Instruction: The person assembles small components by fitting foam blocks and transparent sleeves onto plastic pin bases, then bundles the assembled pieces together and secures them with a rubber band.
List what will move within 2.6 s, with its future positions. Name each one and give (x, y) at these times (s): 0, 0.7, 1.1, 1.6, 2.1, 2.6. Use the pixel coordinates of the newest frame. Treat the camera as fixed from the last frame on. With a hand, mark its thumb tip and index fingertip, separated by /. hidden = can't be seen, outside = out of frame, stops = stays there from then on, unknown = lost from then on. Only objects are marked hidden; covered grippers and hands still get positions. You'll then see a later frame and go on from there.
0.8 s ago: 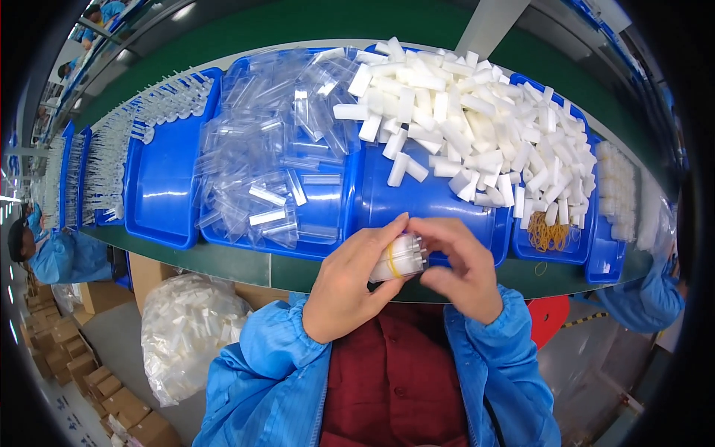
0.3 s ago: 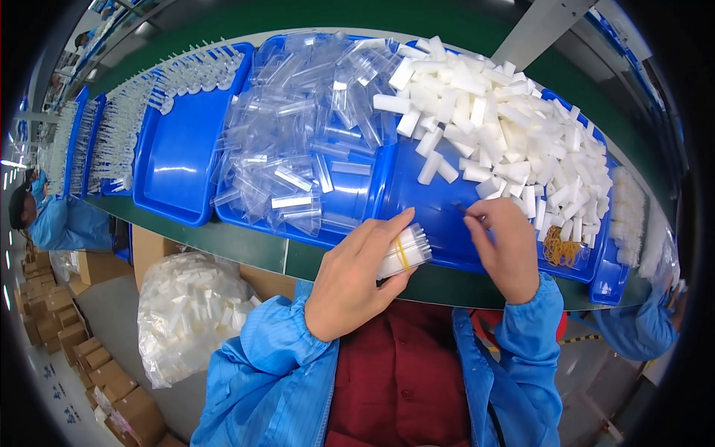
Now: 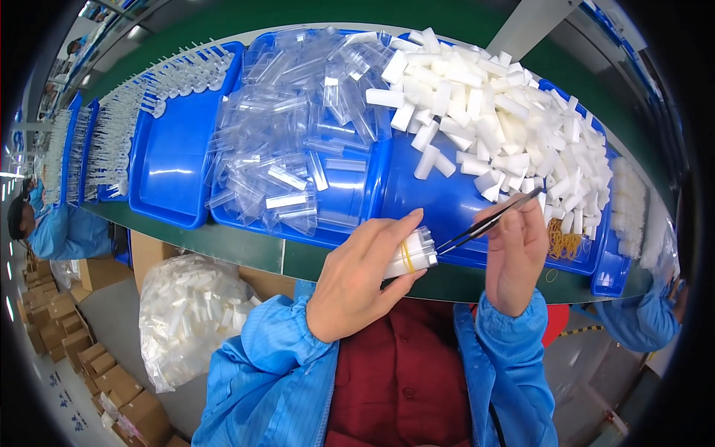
rubber-banded bundle of foam-filled clear sleeves: (409, 254) (415, 254) (415, 255) (414, 254) (409, 251) (418, 242)
right hand: (515, 210)/(505, 199) (493, 223)/(502, 222) (493, 212)/(500, 213) (488, 215)/(497, 218) (495, 212)/(505, 208) (452, 255)/(455, 215)

